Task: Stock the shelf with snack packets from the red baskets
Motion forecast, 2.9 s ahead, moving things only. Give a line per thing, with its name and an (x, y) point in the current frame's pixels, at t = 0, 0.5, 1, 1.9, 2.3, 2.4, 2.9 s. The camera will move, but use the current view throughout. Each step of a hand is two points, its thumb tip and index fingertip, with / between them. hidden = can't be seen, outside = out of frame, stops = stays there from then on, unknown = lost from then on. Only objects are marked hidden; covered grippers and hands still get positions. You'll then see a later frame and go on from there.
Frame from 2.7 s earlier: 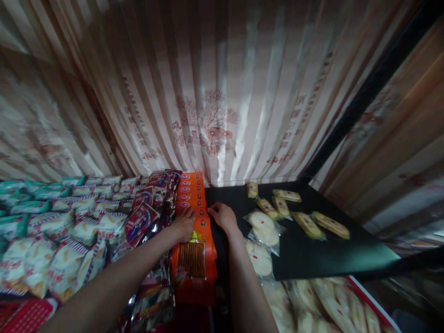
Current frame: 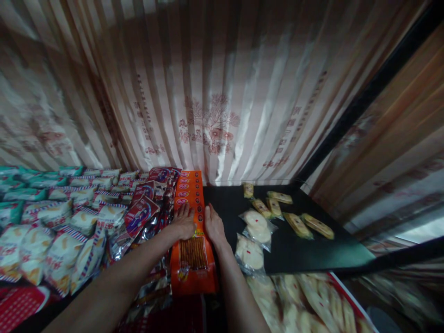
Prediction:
left hand: (197, 224)/(193, 210) (199, 225)/(195, 210) (196, 217)/(187, 203) (200, 216)/(186, 201) stops
right hand: (208, 207)/(208, 205) (211, 206)/(205, 209) (210, 207)/(203, 212) stops

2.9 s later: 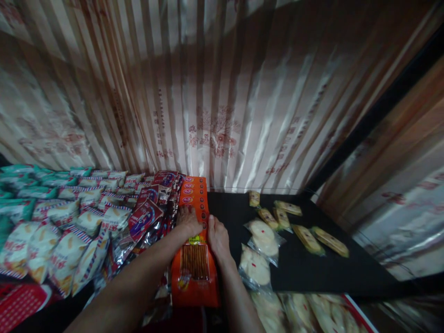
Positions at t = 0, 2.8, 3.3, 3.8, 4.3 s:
right hand: (212, 216)/(206, 220) (215, 182)/(211, 185) (235, 218)/(223, 214) (242, 273)/(236, 255) (251, 290)/(245, 268)

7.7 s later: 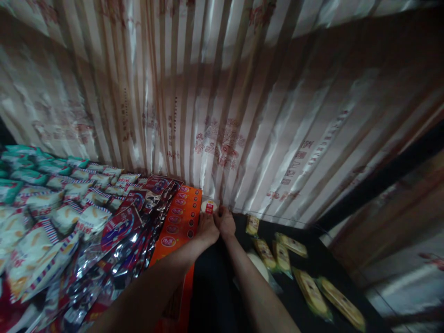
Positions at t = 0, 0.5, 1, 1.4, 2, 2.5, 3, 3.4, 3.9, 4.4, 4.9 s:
round rice cracker packet: (257, 266) (261, 274) (252, 315) (262, 287) (228, 275) (227, 243) (215, 222) (211, 215) stops
round rice cracker packet: hidden hidden hidden (254, 323) (254, 323) (254, 323) (254, 323) (254, 323) (254, 323) (253, 308) outside
left hand: (214, 226)/(213, 214) (225, 270)/(229, 254) outside/(246, 315) (248, 320)/(241, 288) (219, 276)/(226, 262) (219, 256)/(227, 233) (212, 254)/(217, 231) (208, 240)/(213, 225) (208, 240)/(216, 226) outside/(261, 317) outside
right hand: (216, 212)/(219, 209) (234, 246)/(233, 238) (257, 305)/(250, 282) (283, 300)/(267, 279) (245, 279)/(247, 254) (232, 246)/(229, 243) (221, 225)/(219, 227) (216, 219)/(217, 220) (219, 221)/(223, 220) (268, 321)/(262, 303) outside

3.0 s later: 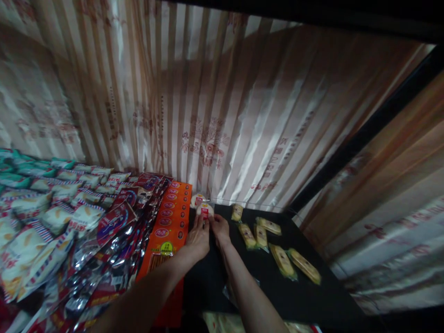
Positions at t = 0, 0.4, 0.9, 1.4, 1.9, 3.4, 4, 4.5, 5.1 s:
round rice cracker packet: (205, 212) (201, 206) stops
round rice cracker packet: (237, 292) (237, 292) (237, 292) (237, 278) (238, 304) (205, 222) (200, 216) stops
left hand: (202, 239)/(206, 219) (199, 228)/(203, 215) (198, 228)/(205, 215) (245, 320)/(243, 283) (227, 331)/(236, 310) (203, 249)/(205, 231) (199, 254)/(202, 239) (177, 268)/(180, 248) (180, 270)/(179, 249)
right hand: (209, 214)/(208, 216) (205, 209)/(206, 210) (208, 210)/(211, 210) (249, 285)/(244, 273) (253, 318)/(247, 295) (212, 221)/(211, 220) (208, 215)/(213, 211) (192, 227)/(188, 224) (192, 224)/(189, 222)

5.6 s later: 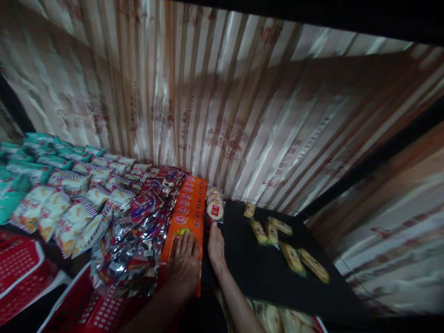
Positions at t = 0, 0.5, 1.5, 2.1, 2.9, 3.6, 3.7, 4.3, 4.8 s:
round rice cracker packet: hidden hidden hidden hidden hidden outside outside outside (255, 298)
left hand: (198, 258)/(198, 241) (200, 272)/(200, 251) (192, 275)/(193, 254) (194, 277)/(194, 255) (217, 299)/(218, 276) outside outside (247, 328)/(253, 332) (239, 286)/(239, 282)
right hand: (215, 223)/(208, 220) (212, 229)/(205, 224) (207, 266)/(202, 253) (209, 266)/(200, 254) (237, 294)/(229, 276) outside outside outside (271, 300)/(259, 293)

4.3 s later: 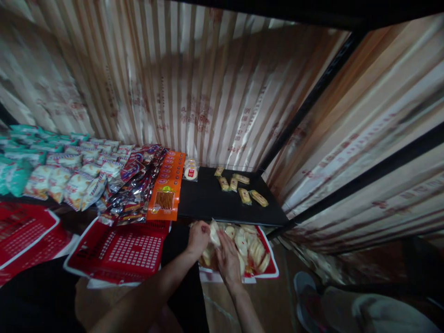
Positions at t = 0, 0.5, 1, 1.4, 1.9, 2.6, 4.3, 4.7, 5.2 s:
round rice cracker packet: (214, 233) (209, 210) (198, 189) (194, 179) stops
round rice cracker packet: hidden hidden hidden hidden hidden hidden (245, 278) (256, 282) (233, 258)
left hand: (207, 229)/(210, 230) (201, 207)/(202, 206) (192, 192)/(193, 189) (192, 187)/(192, 180) (191, 186)/(191, 180) (202, 207)/(206, 203) (231, 272)/(225, 251) (245, 280)/(248, 270) (226, 256)/(228, 244)
right hand: (216, 247)/(217, 232) (217, 208)/(214, 209) (201, 190)/(201, 189) (198, 179)/(198, 177) (197, 178)/(200, 176) (203, 203)/(201, 195) (260, 266)/(250, 261) (258, 260)/(249, 245) (234, 238)/(231, 233)

